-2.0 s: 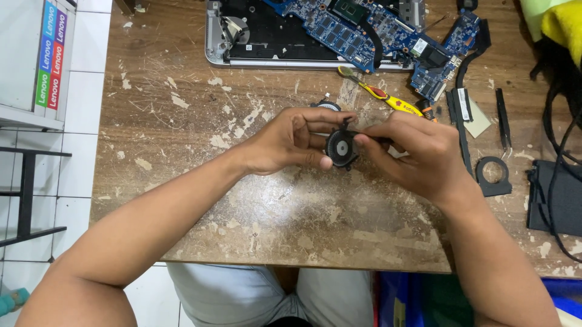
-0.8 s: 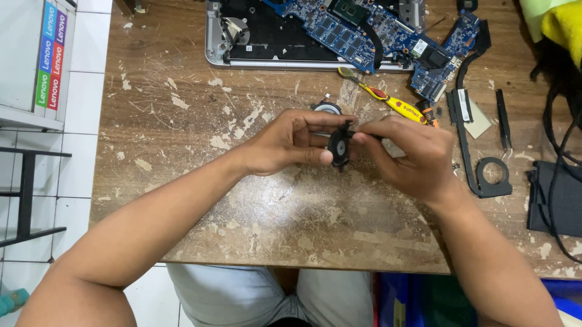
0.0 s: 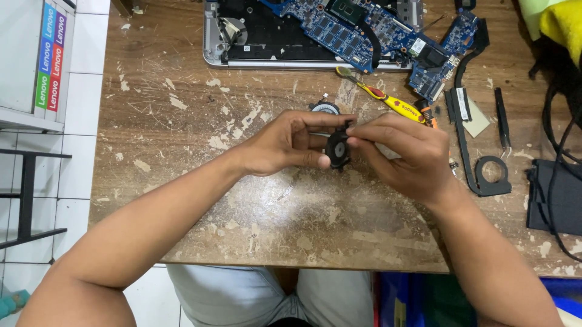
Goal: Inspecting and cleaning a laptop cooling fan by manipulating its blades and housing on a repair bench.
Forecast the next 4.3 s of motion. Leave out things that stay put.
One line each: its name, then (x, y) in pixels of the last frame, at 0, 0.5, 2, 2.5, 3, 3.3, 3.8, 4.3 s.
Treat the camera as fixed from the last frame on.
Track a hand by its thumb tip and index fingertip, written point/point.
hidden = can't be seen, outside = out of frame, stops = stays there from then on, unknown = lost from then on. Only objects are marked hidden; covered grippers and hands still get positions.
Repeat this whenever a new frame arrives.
small black cleaning brush: (364, 139) hidden hidden hidden hidden (353, 136) (361, 134) (374, 133)
left hand: (329, 162)/(354, 119) (330, 165)/(350, 118) (334, 169)/(345, 129) (333, 169)/(345, 130) (333, 172)/(346, 132) (332, 169)/(343, 130) (332, 172)/(346, 130) (332, 170)/(352, 120)
right hand: (351, 136)/(347, 134) (346, 141)/(340, 142) (344, 155)/(341, 153) (347, 152)/(342, 151) (346, 149)/(342, 149) (355, 138)/(355, 137) (361, 132)/(360, 131) (365, 129)/(367, 129)

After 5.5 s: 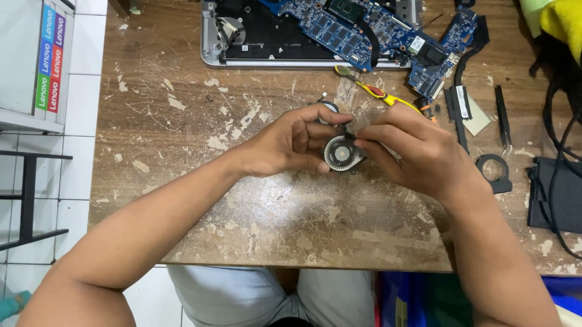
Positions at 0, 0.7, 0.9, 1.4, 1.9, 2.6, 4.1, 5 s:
small black cleaning brush: (358, 139) (376, 144) (367, 153) hidden hidden (353, 131) stops
right hand: (362, 139)/(361, 135) (367, 154)/(369, 147) (356, 161)/(355, 154) (340, 157)/(340, 154) (337, 146)/(335, 144) (357, 126)/(356, 132) (354, 129)/(354, 136) (355, 134)/(354, 138)

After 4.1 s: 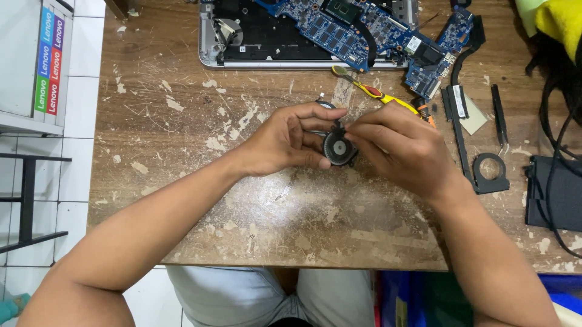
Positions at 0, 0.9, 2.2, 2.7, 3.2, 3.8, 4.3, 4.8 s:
small black cleaning brush: (350, 131) (350, 133) hidden (347, 132) (348, 129) (364, 120) (359, 121) (355, 123)
right hand: (352, 129)/(352, 136) (353, 134)/(352, 138) (345, 137)/(344, 141) (350, 133)/(350, 138) (353, 129)/(352, 133) (362, 118)/(360, 118) (340, 143)/(339, 146) (345, 138)/(344, 139)

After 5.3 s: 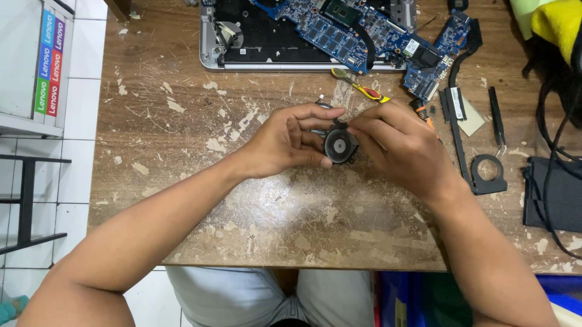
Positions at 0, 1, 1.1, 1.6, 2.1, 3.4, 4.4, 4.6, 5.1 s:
round black laptop cooling fan: (339, 145) (334, 146) (334, 147) (340, 145) (339, 146) (339, 143) (341, 157) stops
small black cleaning brush: (349, 126) hidden hidden (349, 126) (347, 131) (353, 124) (377, 127) (379, 129) (370, 135)
left hand: (329, 164)/(343, 115) (329, 165)/(344, 117) (329, 164)/(344, 117) (329, 162)/(344, 115) (329, 163)/(344, 115) (327, 160)/(344, 109) (329, 170)/(356, 118) (329, 167)/(354, 113) (328, 173)/(348, 131)
right hand: (352, 125)/(352, 128) (342, 148)/(337, 149) (340, 148)/(337, 150) (353, 127)/(352, 128) (350, 132)/(349, 136) (355, 125)/(354, 125) (362, 123)/(361, 123) (362, 126)/(364, 128) (353, 130)/(354, 129)

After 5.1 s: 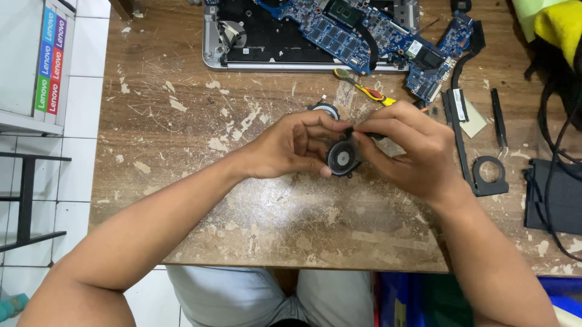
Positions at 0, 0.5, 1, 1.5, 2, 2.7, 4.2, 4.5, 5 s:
small black cleaning brush: (373, 135) (369, 137) (378, 130) (374, 134) (373, 128) (371, 134) (375, 127) (376, 122) (375, 127)
right hand: (355, 131)/(356, 130) (353, 135)/(354, 133) (358, 127)/(362, 127) (357, 128)/(358, 126) (359, 124)/(359, 124) (356, 132)/(355, 129) (357, 125)/(356, 121) (360, 120)/(359, 119) (357, 125)/(356, 125)

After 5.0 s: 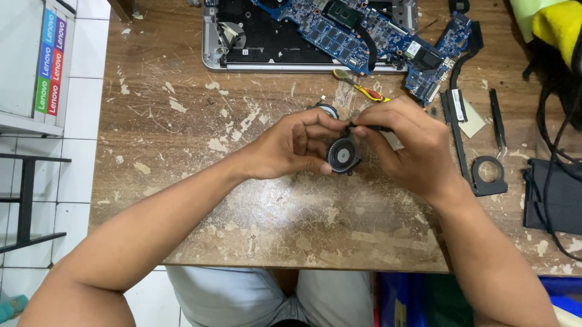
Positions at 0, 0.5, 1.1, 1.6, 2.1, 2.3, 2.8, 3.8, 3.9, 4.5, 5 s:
small black cleaning brush: (375, 128) (373, 130) (375, 130) (373, 132) (373, 130) (375, 129) (378, 127) (380, 131) (376, 131) (386, 118) (378, 129)
right hand: (357, 126)/(355, 126) (355, 126)/(354, 125) (355, 128)/(355, 125) (353, 128)/(354, 129) (355, 127)/(356, 127) (356, 125)/(356, 125) (357, 123)/(356, 125) (356, 126)/(356, 123) (354, 128)/(356, 126) (367, 114)/(365, 115) (356, 123)/(356, 125)

